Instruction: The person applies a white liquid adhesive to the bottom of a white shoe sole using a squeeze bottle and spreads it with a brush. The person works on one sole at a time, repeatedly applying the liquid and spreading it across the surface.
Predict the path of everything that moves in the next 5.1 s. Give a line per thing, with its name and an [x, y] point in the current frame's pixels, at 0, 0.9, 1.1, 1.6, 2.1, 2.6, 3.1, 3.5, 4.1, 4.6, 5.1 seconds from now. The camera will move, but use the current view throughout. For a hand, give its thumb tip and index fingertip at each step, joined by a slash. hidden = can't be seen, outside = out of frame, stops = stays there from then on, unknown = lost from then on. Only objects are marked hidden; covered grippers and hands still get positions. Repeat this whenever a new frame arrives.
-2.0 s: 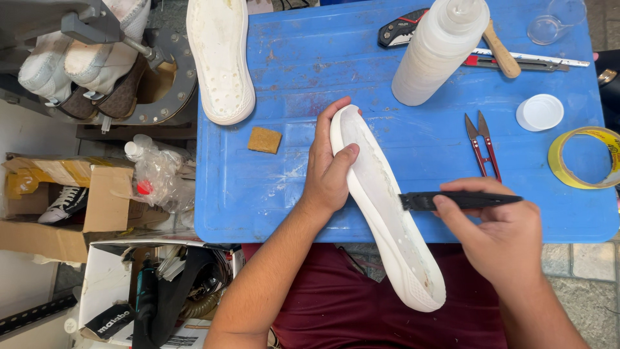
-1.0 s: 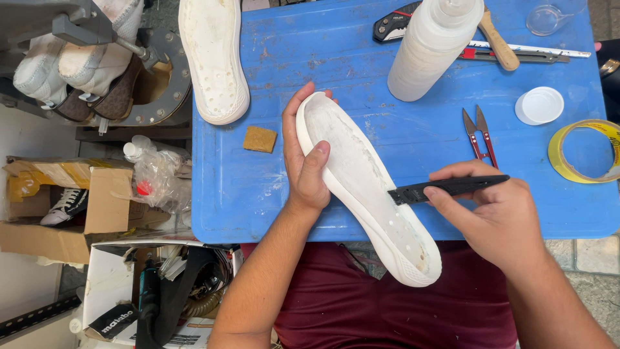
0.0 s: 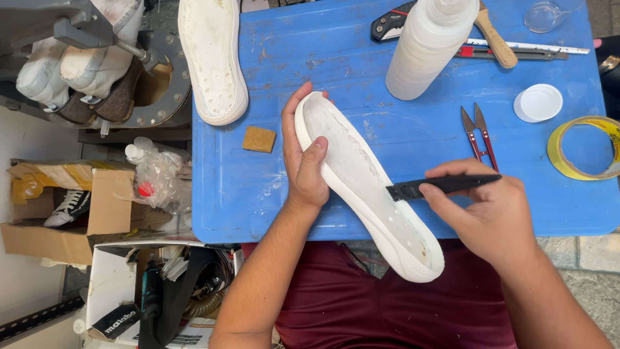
white shoe sole: [365, 185] [365, 183] [365, 183] [365, 183] [364, 182] [365, 182] [364, 180] [365, 180] [339, 174] [359, 179] [268, 177]
black brush: [444, 185] [475, 210] [474, 216] [483, 196] [492, 225] [474, 230] [497, 218] [496, 207] [462, 241] [481, 212] [461, 162]
left hand: [325, 140]/[306, 87] [324, 138]/[304, 86] [325, 138]/[305, 87] [324, 139]/[304, 86] [323, 138]/[301, 87] [322, 139]/[300, 87] [322, 137]/[300, 86] [322, 137]/[300, 87] [262, 168]/[210, 128] [343, 241]/[311, 142] [344, 197]/[234, 120]
right hand: [431, 191]/[436, 176] [456, 215]/[461, 199] [454, 220]/[458, 203] [460, 199]/[465, 185] [466, 228]/[474, 211] [460, 233]/[467, 216] [472, 219]/[479, 204] [476, 207]/[482, 195] [436, 251]/[449, 191] [478, 214]/[456, 165] [472, 124]/[448, 143]

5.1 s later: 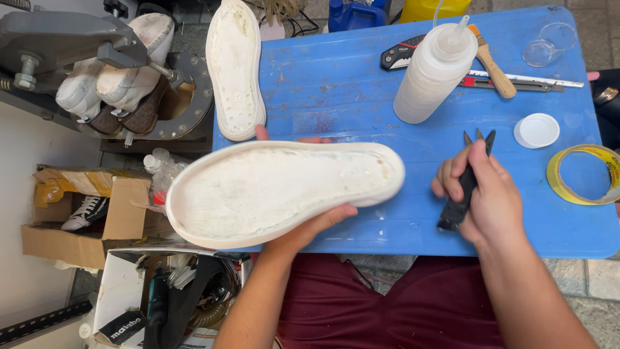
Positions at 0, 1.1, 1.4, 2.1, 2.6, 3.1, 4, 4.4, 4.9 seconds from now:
white shoe sole: [285, 187] [291, 147] [292, 147] [293, 149] [291, 153] [292, 162] [298, 179] [299, 181] [304, 189]
black brush: [466, 182] [511, 152] [518, 155] [509, 159] [528, 172] [532, 176] [514, 176] [461, 177] [425, 184]
white squeeze bottle: [434, 75] [511, 106] [500, 115] [489, 120] [508, 133] [512, 136] [494, 136] [475, 134] [437, 134]
left hand: [355, 209]/[257, 134] [341, 180]/[293, 113] [342, 179]/[293, 113] [348, 186]/[294, 115] [348, 185]/[288, 113] [356, 190]/[292, 112] [364, 197]/[347, 140] [362, 204]/[339, 138] [362, 194]/[354, 150]
right hand: [477, 147]/[454, 163] [532, 119]/[504, 98] [478, 134]/[495, 102] [460, 137]/[481, 104] [484, 148]/[510, 113] [486, 153]/[515, 116] [475, 152]/[482, 126] [490, 139]/[458, 125] [493, 120]/[442, 121]

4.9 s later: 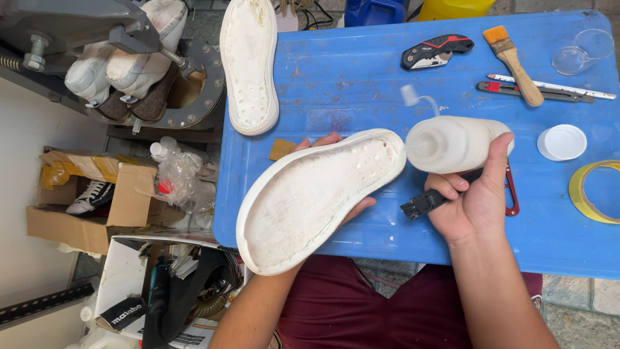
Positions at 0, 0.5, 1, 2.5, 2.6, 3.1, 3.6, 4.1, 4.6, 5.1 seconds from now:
white shoe sole: [317, 192] [314, 177] [338, 171] [336, 173] [335, 174] [335, 176] [333, 196] [356, 249] [382, 264] [401, 268]
black brush: [441, 194] [462, 173] [512, 191] [455, 178] [473, 172] [474, 183] [489, 183] [498, 188] [504, 192] [515, 204]
white squeeze bottle: [458, 143] [502, 98] [505, 103] stops
left hand: [376, 202]/[371, 156] [358, 211]/[316, 140] [370, 211]/[357, 170] [373, 214]/[359, 175] [373, 214]/[347, 159] [376, 217]/[335, 143] [390, 232]/[344, 149] [419, 263]/[384, 196] [427, 254]/[362, 214] [437, 254]/[381, 246]
right hand: [520, 133]/[463, 130] [539, 115]/[446, 114] [598, 180]/[513, 172] [441, 185]/[450, 173] [453, 175]/[462, 164] [453, 184]/[464, 173] [466, 186]/[479, 173] [475, 187]/[490, 177] [483, 191]/[500, 185] [490, 196]/[505, 206]

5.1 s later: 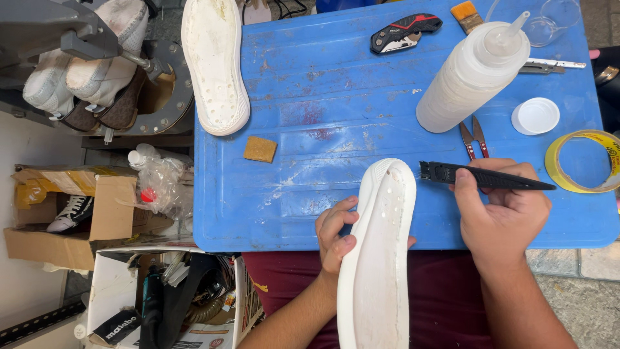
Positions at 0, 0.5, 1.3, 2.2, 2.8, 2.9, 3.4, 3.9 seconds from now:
white shoe sole: [379, 256] [397, 263] [405, 266] [390, 271] [361, 245] [369, 245] [392, 273] [347, 219]
black brush: [486, 178] [476, 192] [464, 211] [564, 217] [478, 203] [495, 192] [464, 161] [478, 171]
left hand: [415, 237]/[354, 237] [422, 239]/[378, 254] [423, 239]/[388, 261] [432, 245]/[377, 249] [434, 275]/[418, 213] [427, 276]/[412, 219] [361, 211]/[429, 214] [308, 176]/[349, 163]
right hand: [461, 173]/[477, 181] [453, 187]/[466, 195] [444, 207]/[455, 210] [541, 211]/[576, 199] [442, 235]/[454, 169] [454, 232]/[453, 165] [460, 238]/[419, 160] [509, 119]/[470, 137]

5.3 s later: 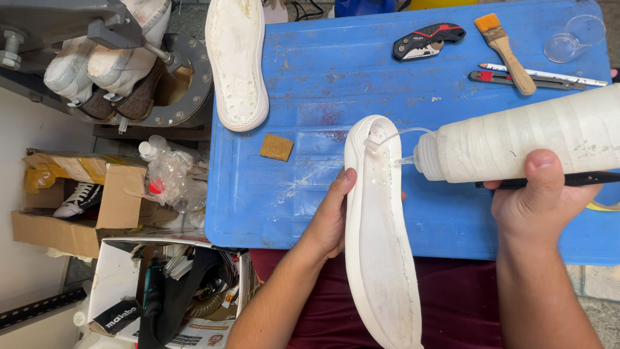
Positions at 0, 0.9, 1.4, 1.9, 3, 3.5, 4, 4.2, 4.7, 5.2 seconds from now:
white shoe sole: [379, 229] [375, 228] [372, 229] [371, 226] [358, 198] [355, 189] [351, 180] [358, 186] [360, 204] [367, 210]
black brush: [567, 180] [572, 200] [580, 218] [588, 244] [597, 276] [599, 282] [575, 259] [495, 241] [431, 205] [447, 177]
white squeeze bottle: [528, 141] [527, 160] [530, 179] [527, 206] [535, 238] [535, 245] [520, 232] [487, 208] [452, 146] [461, 96]
left hand: [349, 169]/[394, 173] [344, 166]/[395, 170] [341, 163]/[389, 165] [338, 161]/[387, 162] [321, 146]/[368, 138] [311, 144]/[360, 131] [304, 146]/[349, 124] [313, 148]/[358, 131] [318, 152]/[362, 145] [328, 162]/[367, 153]
right hand: [539, 158]/[549, 131] [537, 173]/[540, 145] [542, 195]/[541, 159] [535, 220]/[547, 172] [535, 250]/[551, 207] [533, 258]/[545, 213] [539, 239]/[528, 206] [531, 196]/[489, 187] [487, 130]/[438, 135] [498, 126]/[425, 134]

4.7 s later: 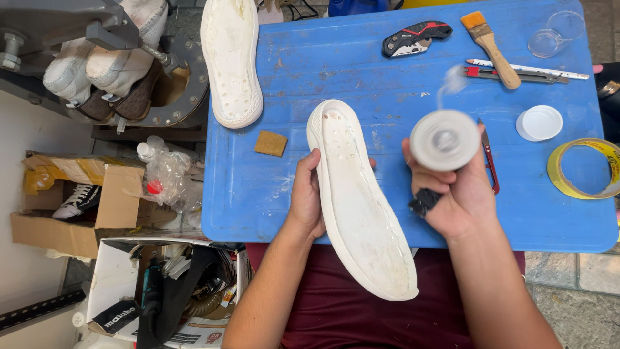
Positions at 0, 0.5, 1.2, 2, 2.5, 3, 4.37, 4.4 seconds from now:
white shoe sole: [356, 200] [363, 206] [368, 216] [367, 216] [366, 215] stops
black brush: [426, 201] [441, 173] [434, 155] [433, 157] [435, 172] [430, 180] [452, 200] [455, 201]
white squeeze bottle: [446, 142] [457, 93] stops
left hand: [316, 149]/[358, 142] [325, 158]/[363, 151] [339, 175]/[343, 142] [336, 174]/[343, 142] [333, 171]/[344, 143] [331, 170]/[342, 143] [329, 163]/[342, 143] [329, 163]/[342, 142]
right hand: [480, 127]/[432, 132] [490, 123]/[420, 131] [420, 153]/[424, 149] [414, 156]/[423, 155] [413, 168]/[421, 167] [411, 181]/[417, 177] [430, 202]/[440, 199] [434, 201]/[446, 198]

